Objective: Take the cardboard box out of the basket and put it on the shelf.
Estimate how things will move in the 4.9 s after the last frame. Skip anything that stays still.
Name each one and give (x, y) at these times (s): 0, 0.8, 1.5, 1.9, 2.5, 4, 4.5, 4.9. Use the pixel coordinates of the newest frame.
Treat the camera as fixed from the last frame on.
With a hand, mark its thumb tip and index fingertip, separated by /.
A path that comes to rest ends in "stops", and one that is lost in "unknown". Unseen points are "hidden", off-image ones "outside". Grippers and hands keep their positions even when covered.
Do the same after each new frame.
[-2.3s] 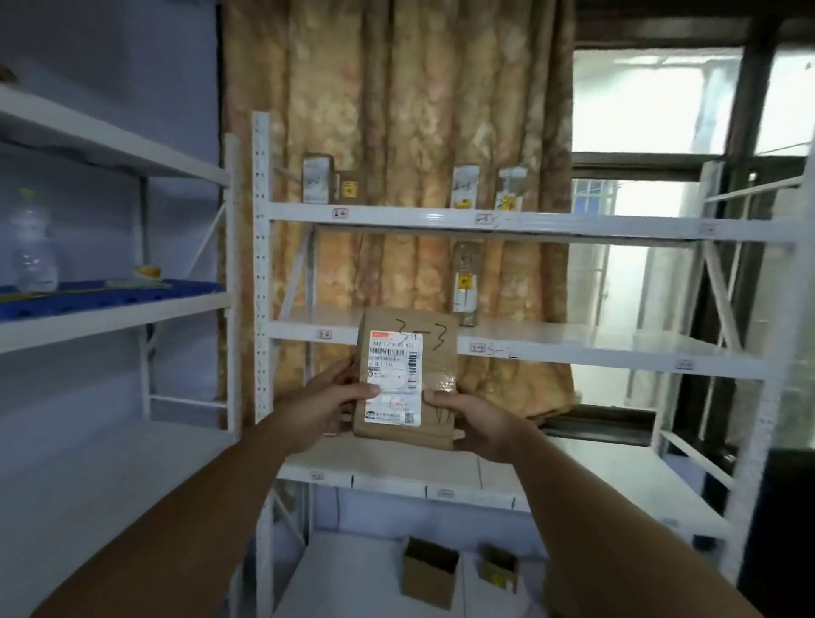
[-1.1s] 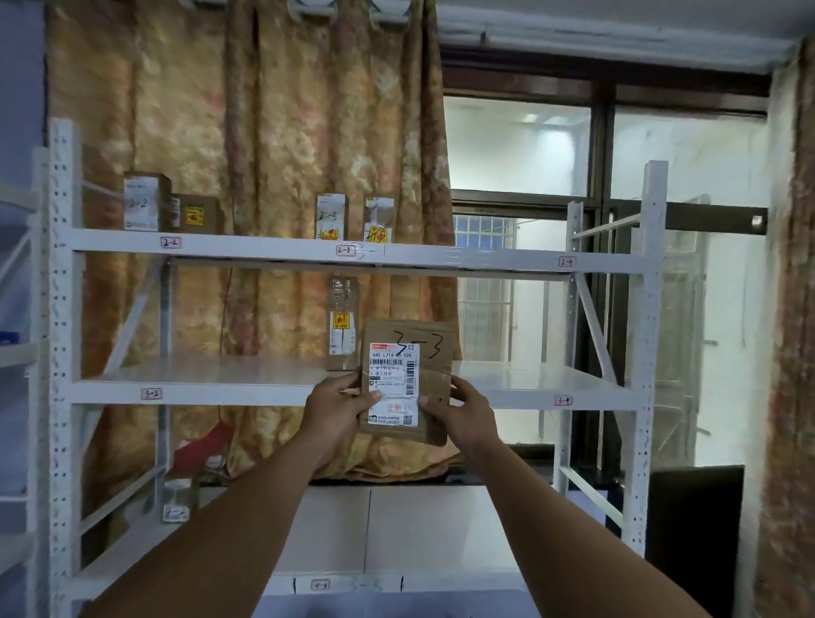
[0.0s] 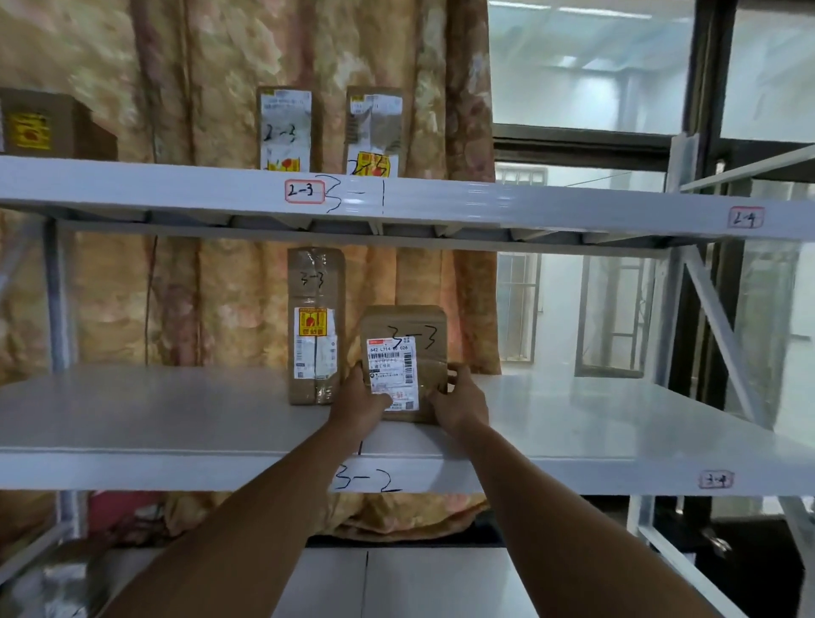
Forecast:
left hand: (387, 403)/(378, 375) (404, 414)/(384, 394) (363, 499)/(340, 466) outside unknown
right hand: (428, 388)/(442, 369) (413, 410)/(439, 398) (381, 495)/(411, 457) outside unknown

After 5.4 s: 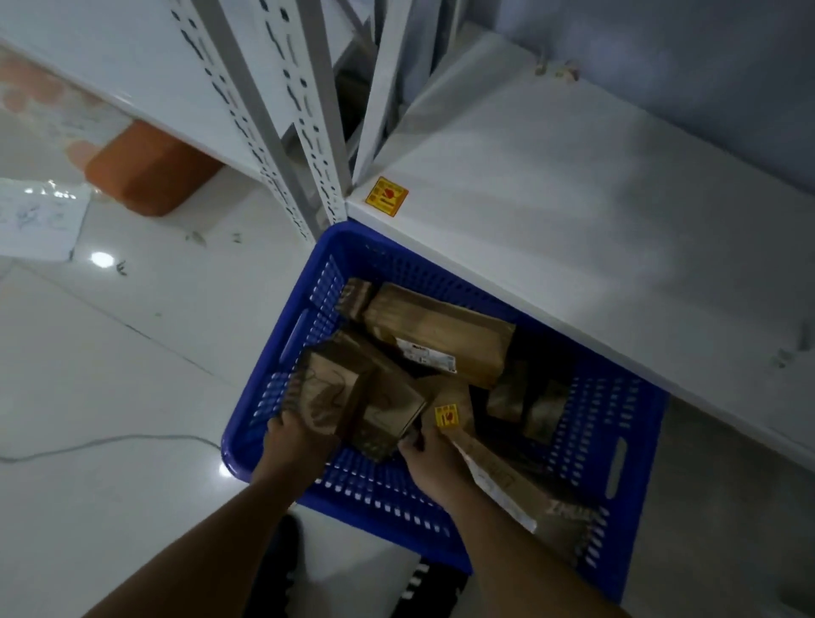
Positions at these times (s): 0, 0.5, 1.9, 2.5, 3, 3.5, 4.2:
small upright cardboard box marked 3-2: (329, 389) (329, 387) (758, 403) hidden hidden hidden hidden
wide flat cardboard box marked 3-2: (388, 403) (384, 400) (369, 543) hidden hidden hidden hidden
left hand: (334, 440)/(301, 408) (339, 408)/(307, 395) (691, 449)/(629, 321) unknown
right hand: (404, 436)/(415, 428) (405, 400)/(433, 386) (755, 419)/(746, 406) unknown

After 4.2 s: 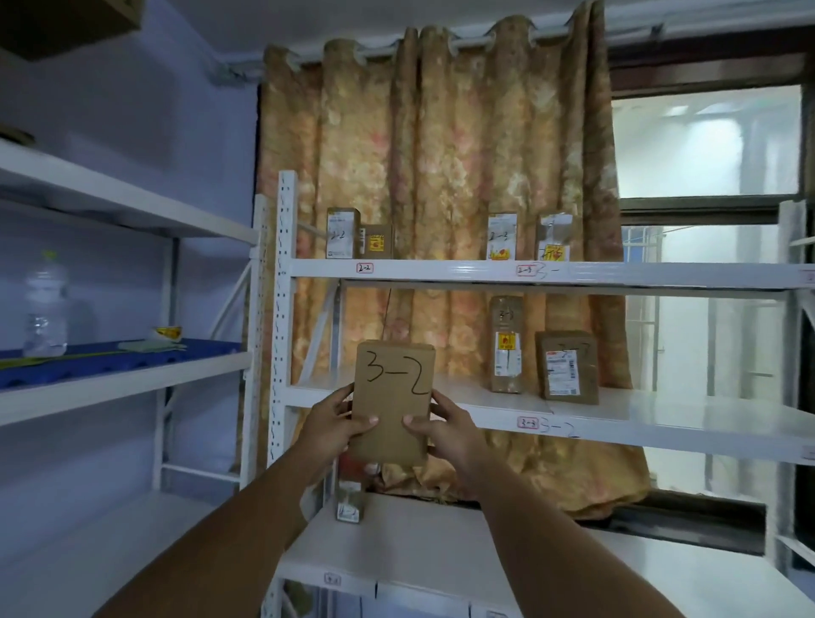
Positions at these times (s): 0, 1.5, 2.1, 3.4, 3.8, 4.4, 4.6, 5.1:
small upright cardboard box marked 3-2: (392, 403) (356, 346) stops
left hand: (378, 420)/(366, 382) (357, 374)/(347, 352) (350, 374)/(336, 364) (487, 439)/(471, 420) (527, 487)/(501, 458) (546, 519)/(505, 474) (460, 536)/(424, 493) outside
right hand: (406, 420)/(416, 387) (357, 364)/(369, 346) (357, 372)/(377, 369) (504, 425)/(522, 410) (548, 480)/(570, 450) (591, 515)/(600, 468) (511, 534)/(525, 487) outside

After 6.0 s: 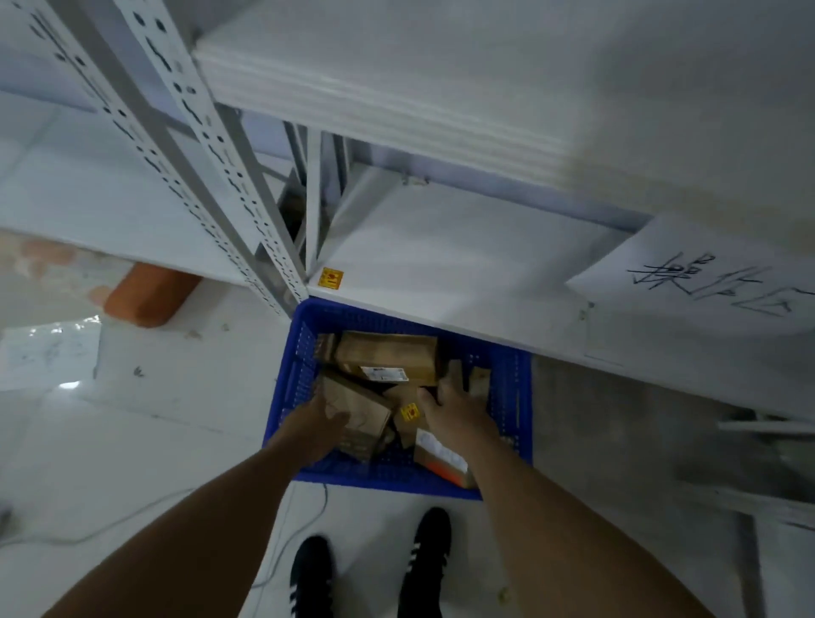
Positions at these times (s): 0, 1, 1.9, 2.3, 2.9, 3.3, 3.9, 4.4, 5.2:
wide flat cardboard box marked 3-2: (358, 412) (348, 410) (405, 375) (596, 446) hidden hidden hidden hidden hidden
left hand: (336, 414)/(329, 409) (343, 428)/(342, 438) (360, 371)/(354, 364) (490, 400)/(500, 388) unknown
right hand: (423, 384)/(432, 380) (372, 419)/(389, 412) (449, 375)/(449, 377) (697, 454)/(703, 452) unknown

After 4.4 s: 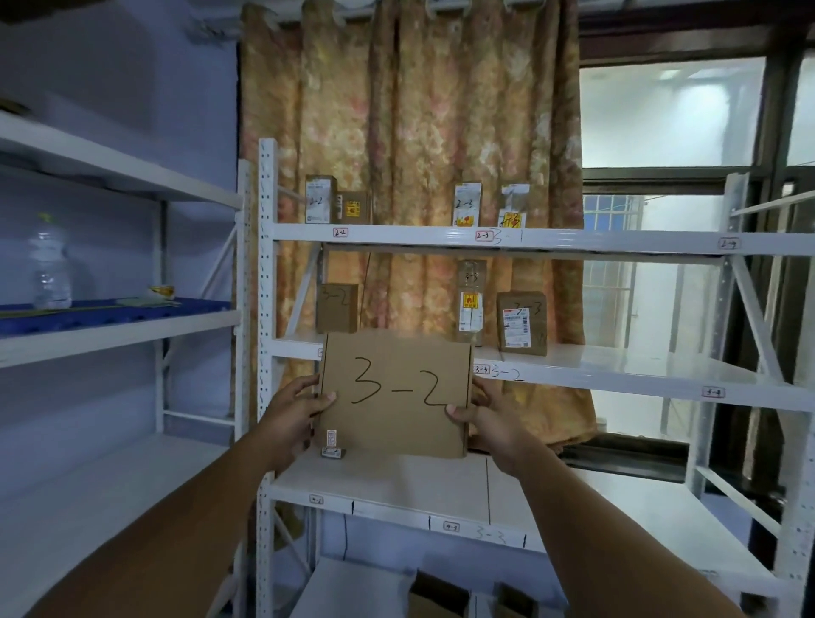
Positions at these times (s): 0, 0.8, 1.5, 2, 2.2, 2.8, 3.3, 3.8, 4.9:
small upright cardboard box marked 3-2: (336, 308) (336, 308) (337, 300) (333, 305) (328, 305) (324, 302) (320, 301) (322, 308) (322, 308)
wide flat cardboard box marked 3-2: (395, 394) (385, 310) (395, 311) (375, 309) (366, 309) stops
left hand: (337, 396)/(330, 378) (319, 338)/(309, 334) (358, 317)/(319, 304) (349, 318)/(313, 304) (346, 318)/(307, 304) (346, 320)/(304, 305) (343, 326)/(305, 312) (383, 339)/(374, 327) (414, 388)/(399, 369)
right hand: (447, 412)/(457, 378) (407, 325)/(428, 313) (412, 319)/(426, 308) (388, 316)/(401, 305) (374, 315)/(387, 305) (374, 320)/(394, 316) (374, 325)/(391, 320) (398, 341)/(412, 334) (442, 385)/(466, 369)

